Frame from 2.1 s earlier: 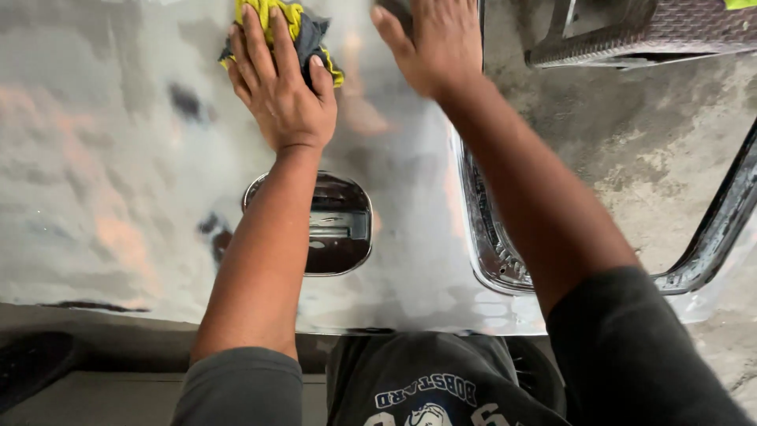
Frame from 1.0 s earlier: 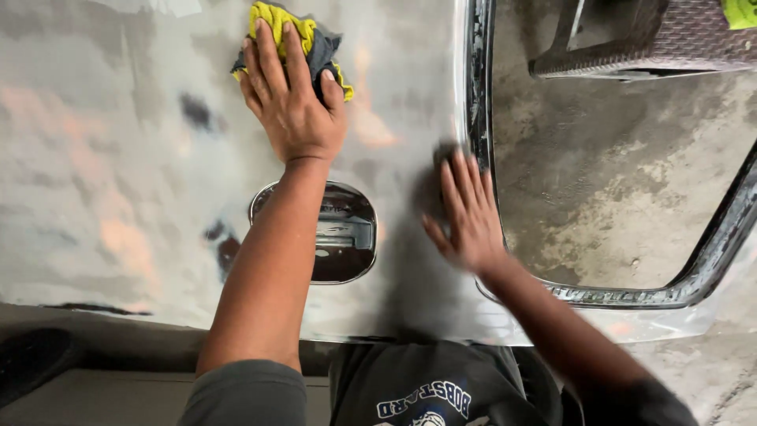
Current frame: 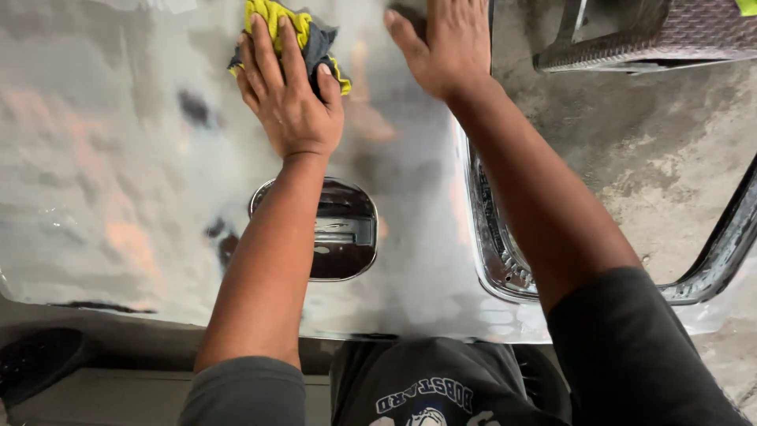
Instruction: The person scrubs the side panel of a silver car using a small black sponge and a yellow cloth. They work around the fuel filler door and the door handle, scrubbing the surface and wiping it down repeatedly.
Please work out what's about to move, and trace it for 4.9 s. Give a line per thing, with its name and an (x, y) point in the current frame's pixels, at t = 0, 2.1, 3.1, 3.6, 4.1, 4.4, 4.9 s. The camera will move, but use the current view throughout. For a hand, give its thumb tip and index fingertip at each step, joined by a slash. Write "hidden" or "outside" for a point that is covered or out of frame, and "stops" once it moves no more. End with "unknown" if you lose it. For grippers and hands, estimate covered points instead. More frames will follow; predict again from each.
small black sponge: hidden hidden (391, 217) (405, 132) (397, 188) (392, 218) (392, 26)

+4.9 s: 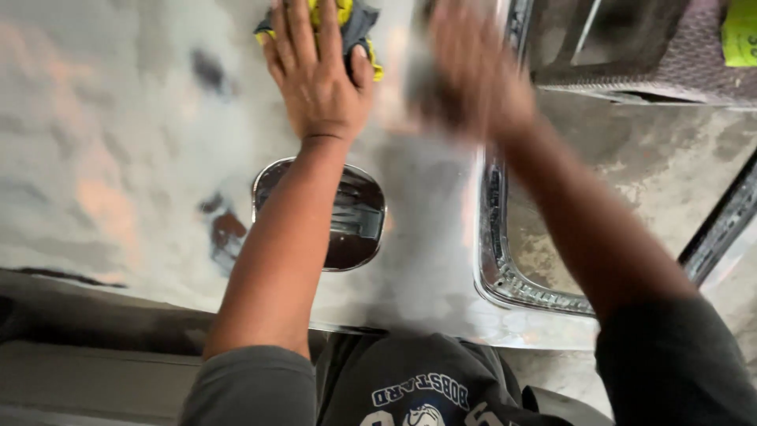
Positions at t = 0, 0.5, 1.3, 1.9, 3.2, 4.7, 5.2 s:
yellow and grey cloth: (319, 28) (324, 23) (323, 20) (379, 68) outside (424, 95) (250, 53)
small black sponge: (438, 19) (432, 33) (423, 56) (467, 157) (457, 158) (451, 165) (451, 164)
left hand: (358, 48)/outside (362, 45)/outside (364, 39)/outside (403, 104)/(402, 58) (202, 6)/outside (429, 121)/(443, 72) (288, 73)/(250, 27)
right hand: (418, 112)/(437, 37) (415, 53)/(441, 1) (404, 134)/(427, 60) (421, 207)/(469, 157) (406, 200)/(455, 157) stops

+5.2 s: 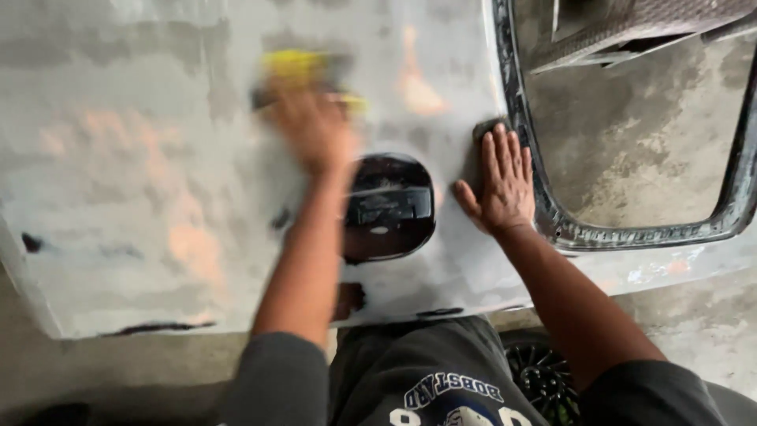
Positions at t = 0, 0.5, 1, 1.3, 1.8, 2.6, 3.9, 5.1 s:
yellow and grey cloth: (305, 88) (279, 118) (240, 174) (232, 167) (275, 125) (266, 123) (314, 84) (310, 83)
small black sponge: (491, 135) (497, 135) (499, 124) (330, 102) (502, 168) (510, 164) (471, 204) (477, 53)
left hand: (336, 97)/(303, 67) (304, 132)/(279, 99) (261, 173)/(219, 161) (253, 170)/(214, 160) (294, 127)/(250, 103) (287, 126)/(245, 103) (345, 103)/(309, 59) (341, 101)/(304, 59)
right hand: (460, 184)/(493, 132) (460, 184)/(494, 133) (461, 174)/(494, 122) (334, 174)/(335, 109) (474, 221)/(492, 166) (476, 212)/(501, 160) (451, 247)/(469, 197) (439, 115)/(473, 61)

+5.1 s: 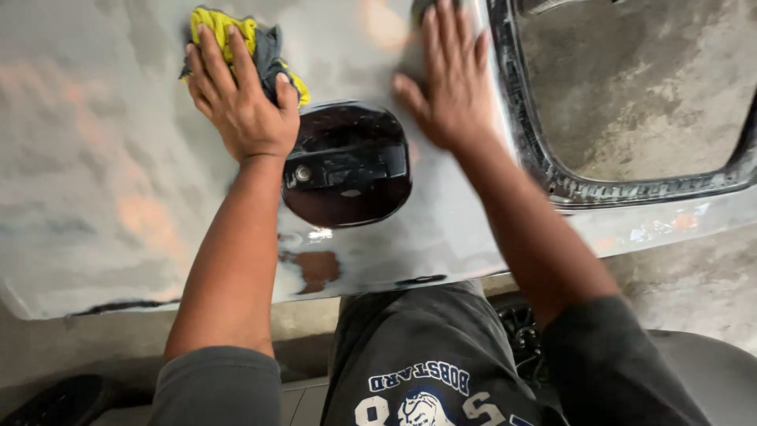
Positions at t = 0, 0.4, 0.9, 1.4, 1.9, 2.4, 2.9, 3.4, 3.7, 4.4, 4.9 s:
small black sponge: (433, 12) (446, 194) (446, 126) (438, 147) (431, 166) (426, 155) (377, 18) (440, 138) (448, 54) (454, 16) (472, 97)
right hand: (394, 88)/(431, 23) (434, 239)/(443, 187) (418, 191)/(441, 126) (388, 72)/outside (412, 223)/(423, 164) (405, 217)/(420, 156) (352, 111)/(376, 37) (414, 200)/(433, 143) (412, 124)/(445, 60) (415, 94)/(455, 22) (437, 157)/(470, 94)

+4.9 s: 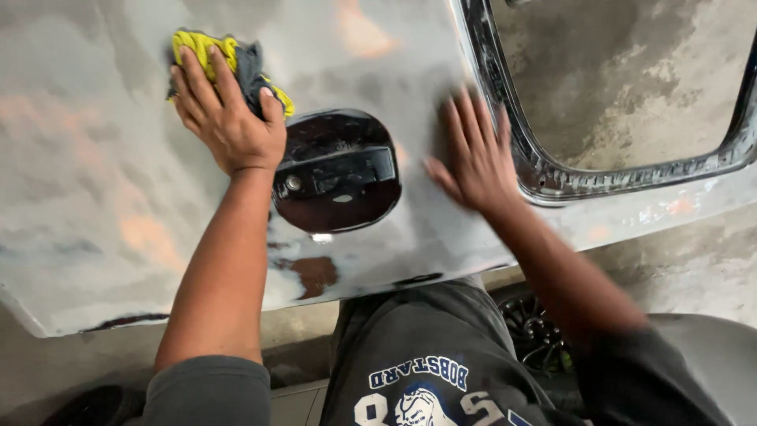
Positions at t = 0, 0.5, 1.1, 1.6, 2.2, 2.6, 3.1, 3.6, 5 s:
yellow and grey cloth: (229, 77) (233, 74) (229, 73) (227, 75) (230, 66) (288, 40) (490, 210) (522, 209) (381, 230)
small black sponge: (455, 106) (430, 234) (419, 224) (426, 153) (437, 48) (472, 228) (560, 220) (570, 223) (456, 145)
left hand: (267, 92)/(214, 50) (271, 91)/(218, 47) (268, 92)/(214, 46) (266, 91)/(211, 46) (266, 80)/(213, 37) (328, 63)/(287, 10) (488, 217)/(512, 197) (517, 230)/(541, 205) (402, 244)/(386, 211)
right hand: (425, 166)/(454, 103) (425, 282)/(424, 232) (419, 269)/(416, 217) (386, 86)/(408, 15) (409, 125)/(432, 61) (451, 275)/(468, 222) (519, 257)/(558, 221) (528, 255)/(571, 219) (430, 206)/(447, 152)

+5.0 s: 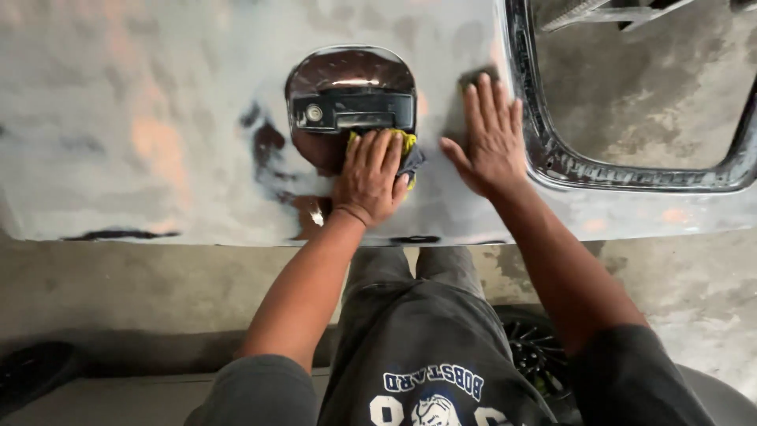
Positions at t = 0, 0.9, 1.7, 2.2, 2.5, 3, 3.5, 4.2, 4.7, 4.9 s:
yellow and grey cloth: (386, 156) (258, 125) (262, 117) (266, 118) (264, 108) (263, 107) (260, 103) (267, 97) stops
small black sponge: (479, 85) (385, 150) (315, 140) (319, 141) (379, 134) (377, 140) (374, 146) (329, 145) (316, 149) (354, 153)
left hand: (403, 178)/(395, 136) (291, 145)/(261, 103) (292, 135)/(262, 93) (295, 134)/(269, 91) (297, 131)/(263, 88) (293, 118)/(258, 74) (294, 116)/(258, 68) (296, 110)/(258, 64) stops
right hand: (439, 147)/(469, 92) (360, 201)/(372, 150) (287, 194)/(308, 145) (291, 189)/(319, 142) (343, 177)/(367, 136) (346, 187)/(366, 141) (345, 193)/(358, 153) (298, 195)/(325, 147) (293, 198)/(306, 153) (353, 184)/(342, 160)

